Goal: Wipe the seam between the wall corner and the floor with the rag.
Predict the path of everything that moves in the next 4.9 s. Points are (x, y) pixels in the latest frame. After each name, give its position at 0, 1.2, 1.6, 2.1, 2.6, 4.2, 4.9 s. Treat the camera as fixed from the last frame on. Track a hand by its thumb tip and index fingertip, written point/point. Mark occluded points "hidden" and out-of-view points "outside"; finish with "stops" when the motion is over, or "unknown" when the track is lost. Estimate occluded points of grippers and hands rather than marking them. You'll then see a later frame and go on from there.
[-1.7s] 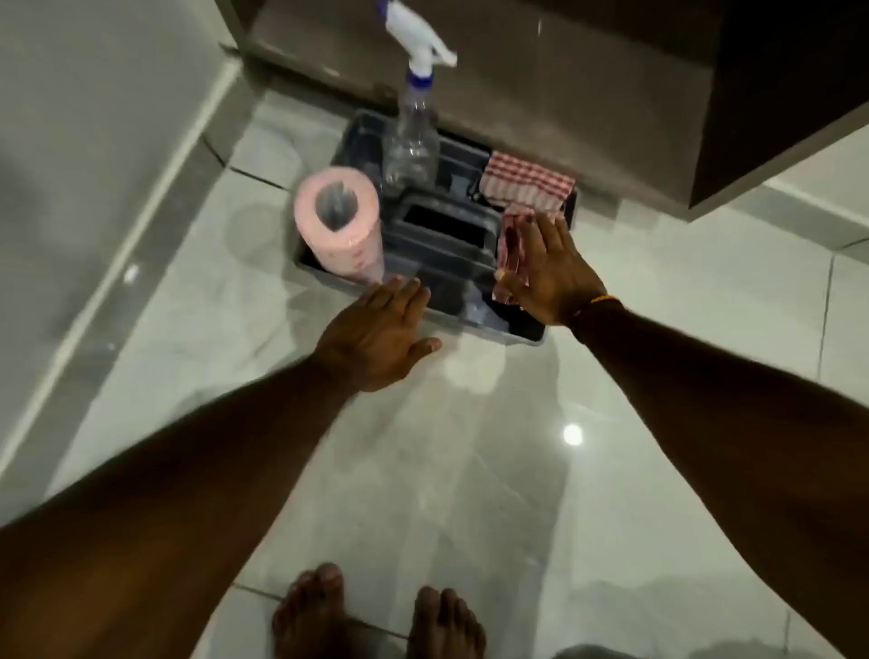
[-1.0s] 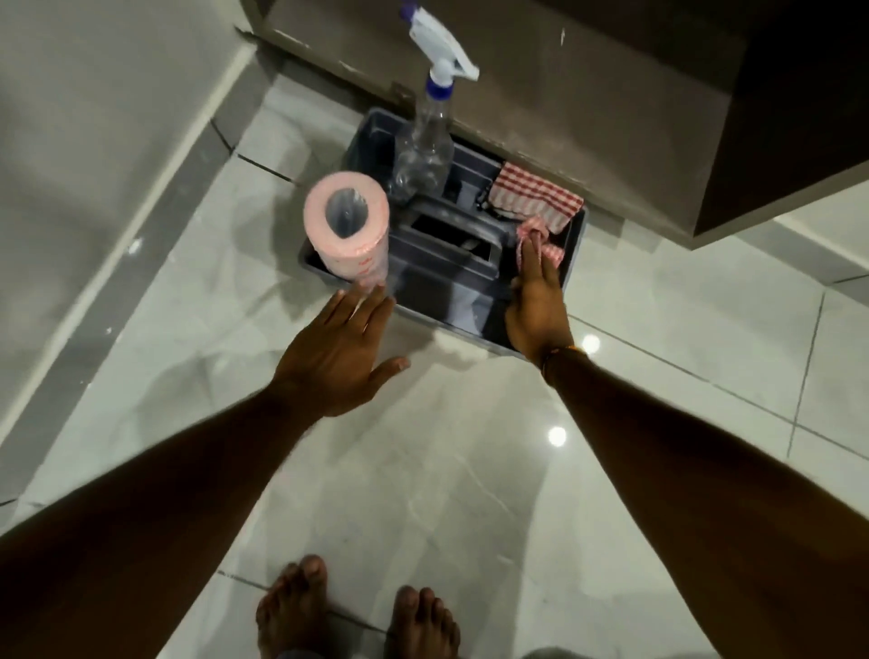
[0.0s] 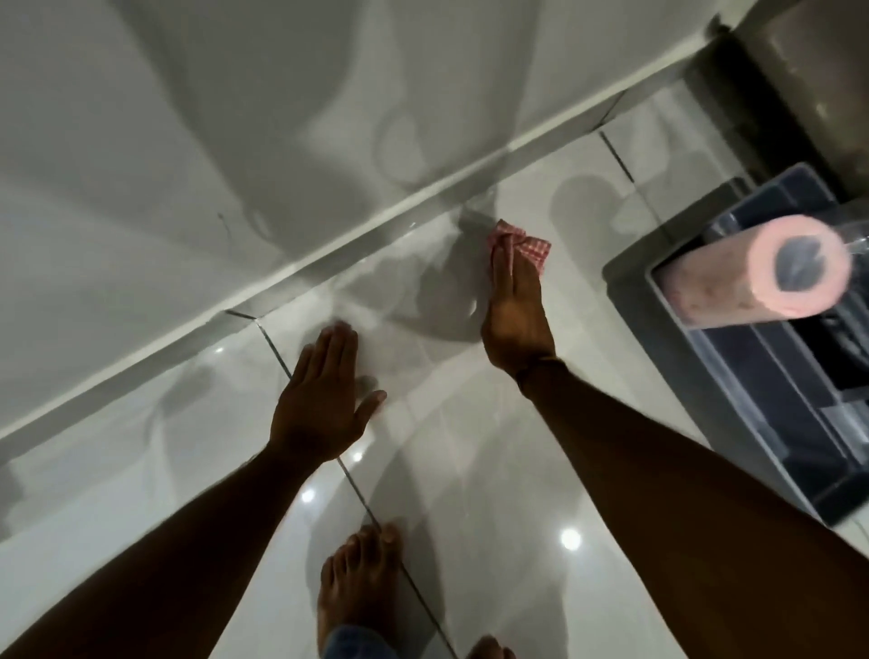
red and white checked rag: (519, 250) (335, 286) (332, 286) (507, 192) (552, 166) (604, 153) (553, 174)
left hand: (382, 390)/(347, 334) (358, 410)/(324, 353) (358, 412)/(321, 354) (356, 407)/(321, 345) (354, 402)/(321, 343) (341, 379)/(304, 327) (346, 385)/(306, 322)
right hand: (506, 297)/(506, 249) (325, 334)/(307, 292) (327, 334)/(305, 295) (491, 228)/(482, 193) (525, 196)/(521, 189) (565, 169)/(582, 136) (520, 196)/(539, 157)

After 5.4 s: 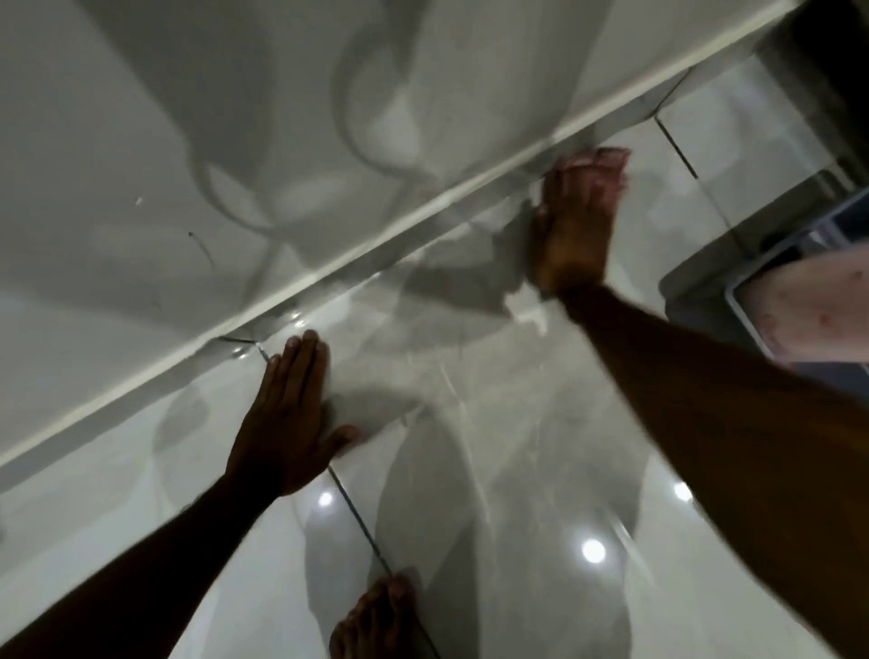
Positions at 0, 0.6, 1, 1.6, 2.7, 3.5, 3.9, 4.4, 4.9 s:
red and white checked rag: (589, 174) (321, 318) (339, 311) (512, 214) (304, 328) (544, 193) (684, 131) (309, 328) (540, 402)
left hand: (360, 421)/(317, 348) (332, 459)/(305, 383) (329, 463)/(305, 385) (340, 433)/(301, 367) (326, 430)/(267, 372) (332, 431)/(271, 363) (330, 431)/(269, 362) (340, 445)/(273, 372) (402, 567)/(348, 402)
right hand: (557, 201)/(584, 166) (303, 374)/(289, 331) (329, 360)/(310, 320) (495, 263)/(480, 213) (299, 382)/(274, 346) (527, 238)/(515, 192) (622, 160)/(650, 118) (346, 365)/(288, 341) (559, 486)/(506, 420)

